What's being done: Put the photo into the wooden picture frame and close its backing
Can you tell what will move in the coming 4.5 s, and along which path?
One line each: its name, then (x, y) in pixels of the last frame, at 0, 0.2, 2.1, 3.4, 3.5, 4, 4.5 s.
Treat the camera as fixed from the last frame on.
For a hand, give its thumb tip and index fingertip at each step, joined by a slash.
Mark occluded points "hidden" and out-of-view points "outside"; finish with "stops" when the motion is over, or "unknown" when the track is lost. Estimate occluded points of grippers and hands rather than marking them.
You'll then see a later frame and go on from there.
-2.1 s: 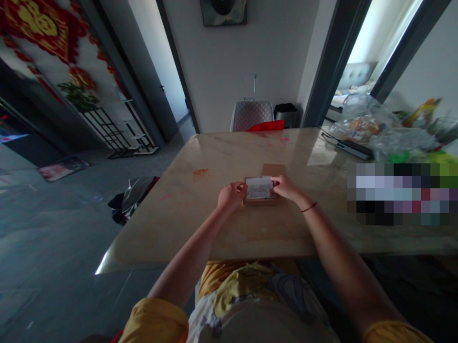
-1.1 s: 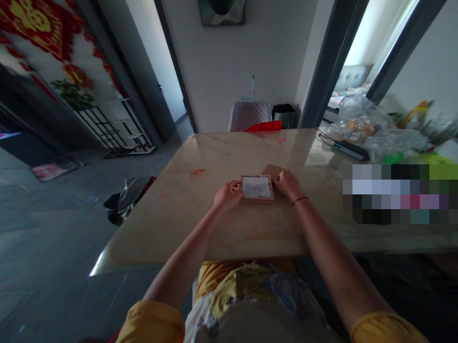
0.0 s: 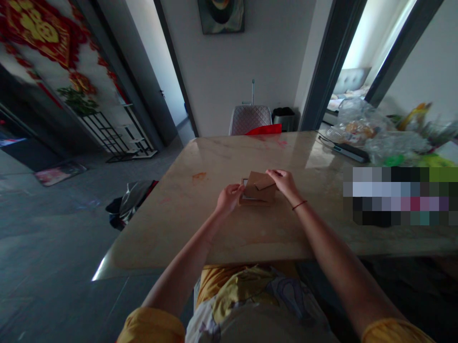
right hand: (267, 170)/(267, 176) (266, 170)/(265, 172) (254, 192)/(257, 175) (253, 192)/(253, 180) (260, 182)/(257, 174) (264, 188)/(261, 178) (264, 186)/(261, 179)

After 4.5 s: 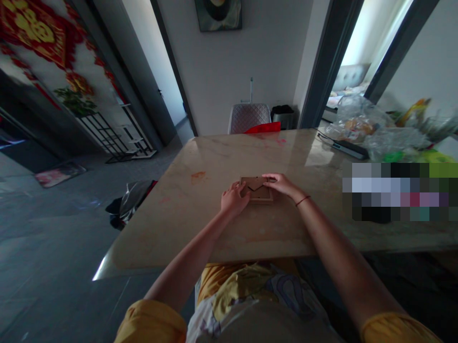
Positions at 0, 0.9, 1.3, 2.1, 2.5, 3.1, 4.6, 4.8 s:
wooden picture frame: (256, 190) (255, 191) (255, 191) (254, 192) (253, 191) (254, 192) (247, 189) (245, 188)
brown backing board: (256, 188) (255, 189) (255, 190) (250, 191) (248, 192) (248, 192) (247, 187) (245, 186)
left hand: (249, 192)/(245, 183) (242, 192)/(242, 186) (243, 192)/(242, 186) (244, 192)/(238, 189) (244, 194)/(241, 193) (243, 192)/(240, 191) (231, 181)/(231, 183) (228, 180)/(231, 185)
right hand: (263, 184)/(260, 177) (266, 184)/(263, 177) (266, 185)/(263, 177) (248, 185)/(240, 182) (249, 188)/(240, 185) (248, 186)/(240, 186) (249, 207)/(249, 181) (250, 204)/(250, 180)

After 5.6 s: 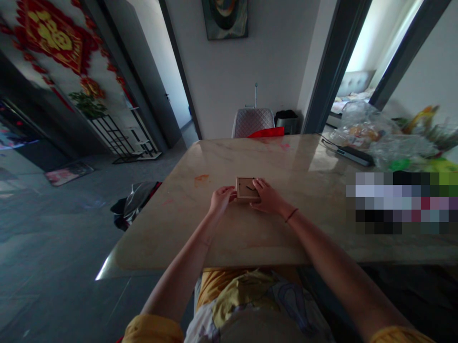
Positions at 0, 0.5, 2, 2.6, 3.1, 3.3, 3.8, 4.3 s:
wooden picture frame: (250, 190) (251, 189) (252, 188) (251, 189) (251, 185) (254, 179) (246, 179) (247, 182)
brown backing board: (249, 188) (249, 187) (252, 186) (251, 186) (251, 182) (254, 176) hidden hidden
left hand: (233, 189)/(235, 188) (237, 193)/(239, 190) (211, 177)/(215, 187) (234, 189)/(233, 193) (247, 202)/(244, 194) (244, 197)/(241, 181) (238, 188)/(234, 180) (236, 188)/(232, 179)
right hand: (249, 206)/(251, 182) (245, 198)/(249, 182) (267, 175)/(266, 185) (255, 189)/(262, 179) (262, 193)/(257, 180) (262, 186)/(261, 177) (253, 187)/(255, 187) (252, 191)/(255, 184)

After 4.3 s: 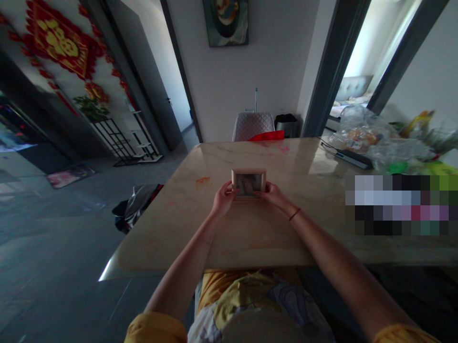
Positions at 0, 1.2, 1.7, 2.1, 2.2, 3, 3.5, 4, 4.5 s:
left hand: (238, 190)/(234, 181) (237, 190)/(236, 196) (216, 174)/(221, 197) (220, 176)/(225, 196) (219, 176)/(222, 191) (234, 189)/(234, 198) (240, 196)/(239, 198) (237, 184)/(245, 186) (224, 179)/(241, 179)

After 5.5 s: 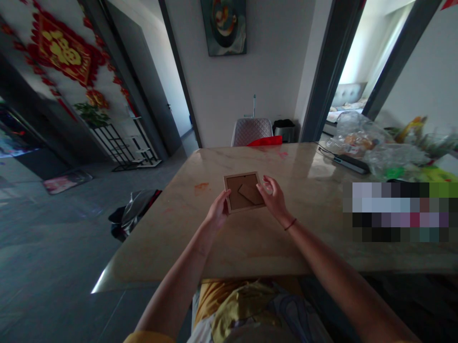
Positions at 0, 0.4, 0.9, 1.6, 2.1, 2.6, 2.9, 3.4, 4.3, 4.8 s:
wooden picture frame: (244, 192) (251, 198) (250, 200) (250, 204) (248, 199) (242, 200) (239, 198) (242, 199) (239, 196) (239, 196)
brown backing board: (244, 192) (251, 198) (250, 200) (250, 204) (247, 199) (242, 200) (239, 198) (242, 199) (240, 196) (241, 194)
left hand: (231, 191)/(235, 189) (238, 192)/(243, 189) (239, 192)/(244, 190) (238, 196)/(244, 194) (233, 190)/(236, 192) unknown
right hand: (258, 186)/(262, 177) (258, 186)/(257, 182) (258, 188)/(255, 185) (256, 187)/(255, 190) (258, 187)/(258, 183) (255, 190)/(255, 185) (253, 194)/(250, 189) (258, 193)/(252, 188) (244, 201)/(247, 187) (239, 212)/(241, 190)

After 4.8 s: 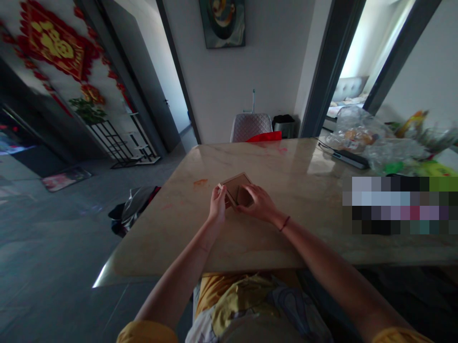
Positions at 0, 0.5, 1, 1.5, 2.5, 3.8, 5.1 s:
wooden picture frame: (238, 191) (237, 193) (238, 194) (238, 194) (237, 192) (246, 212) (245, 209)
brown backing board: (239, 190) (246, 183) (255, 176) (262, 175) (271, 195) (274, 199) (274, 199)
photo with white back: hidden (237, 193) (238, 193) (238, 193) (237, 191) (246, 213) (261, 201)
left hand: (227, 185)/(225, 189) (223, 186)/(222, 192) (221, 188)/(221, 192) (221, 188)/(221, 192) (224, 184)/(223, 187) (238, 189)/(241, 195) (236, 189)/(240, 194)
right hand: (237, 207)/(239, 186) (252, 184)/(245, 182) (271, 172)/(259, 175) (269, 176)/(270, 180) (269, 182)/(267, 179) (241, 194)/(235, 191) (264, 185)/(258, 181)

